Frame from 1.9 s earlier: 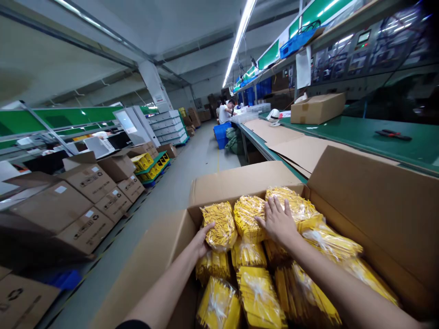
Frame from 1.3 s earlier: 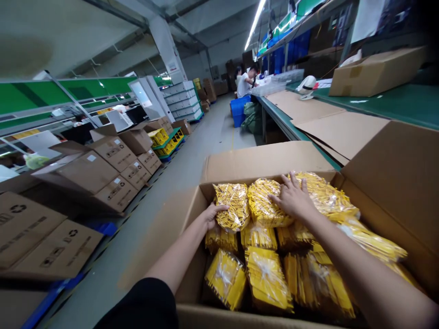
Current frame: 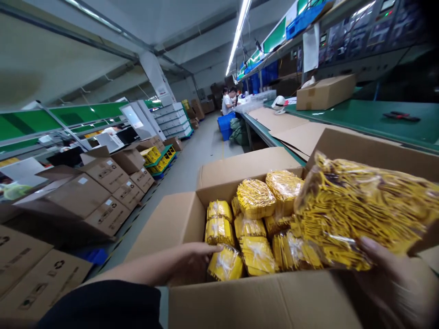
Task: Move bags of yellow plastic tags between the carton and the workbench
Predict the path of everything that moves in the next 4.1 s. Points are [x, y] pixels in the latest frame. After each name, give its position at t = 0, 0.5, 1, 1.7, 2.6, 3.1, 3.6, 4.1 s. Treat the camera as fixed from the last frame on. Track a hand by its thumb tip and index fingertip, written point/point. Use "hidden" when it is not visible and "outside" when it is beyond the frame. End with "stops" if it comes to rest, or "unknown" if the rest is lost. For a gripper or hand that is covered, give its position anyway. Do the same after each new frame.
large clear bag of yellow plastic tags: [364, 210] hidden hidden outside outside outside hidden hidden
compact clear bag of yellow plastic tags: [225, 264] [229, 265] [220, 247] [357, 298] [350, 299] outside hidden hidden
left hand: [227, 241]/[219, 253] [214, 290]/[238, 255] [208, 271]/[231, 230] [351, 257]/[351, 226] [347, 254]/[317, 213] outside/[365, 242] unknown

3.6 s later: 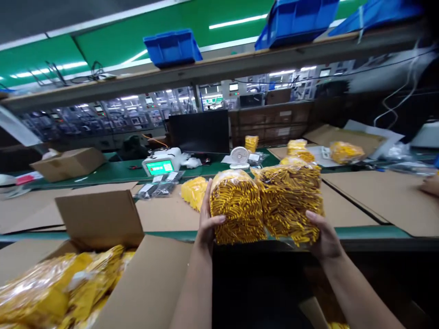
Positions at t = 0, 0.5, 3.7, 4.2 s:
large clear bag of yellow plastic tags: [291, 201] [303, 202] [336, 192] [333, 196]
compact clear bag of yellow plastic tags: [236, 207] [248, 204] [303, 190] [300, 195]
left hand: [221, 218]/[215, 189] [233, 215]/[222, 180] [297, 189]/[278, 175] [296, 194]/[274, 181]
right hand: [307, 210]/[301, 193] [315, 209]/[309, 194] [350, 192]/[337, 190] [346, 196]/[337, 193]

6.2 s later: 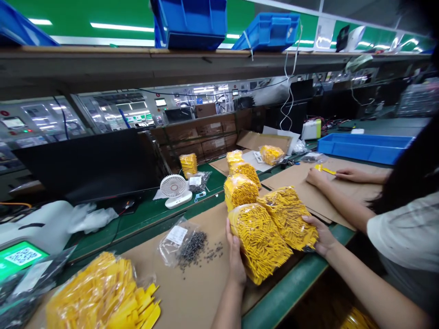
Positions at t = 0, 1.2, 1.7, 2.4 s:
large clear bag of yellow plastic tags: [288, 218] [295, 224] [292, 224] hidden
left hand: [233, 237]/[227, 222] [244, 245]/[228, 222] [248, 246]/[229, 221] [252, 245]/[229, 222]
right hand: [300, 219]/[287, 213] [296, 203]/[279, 193] [298, 223]/[277, 231] unknown

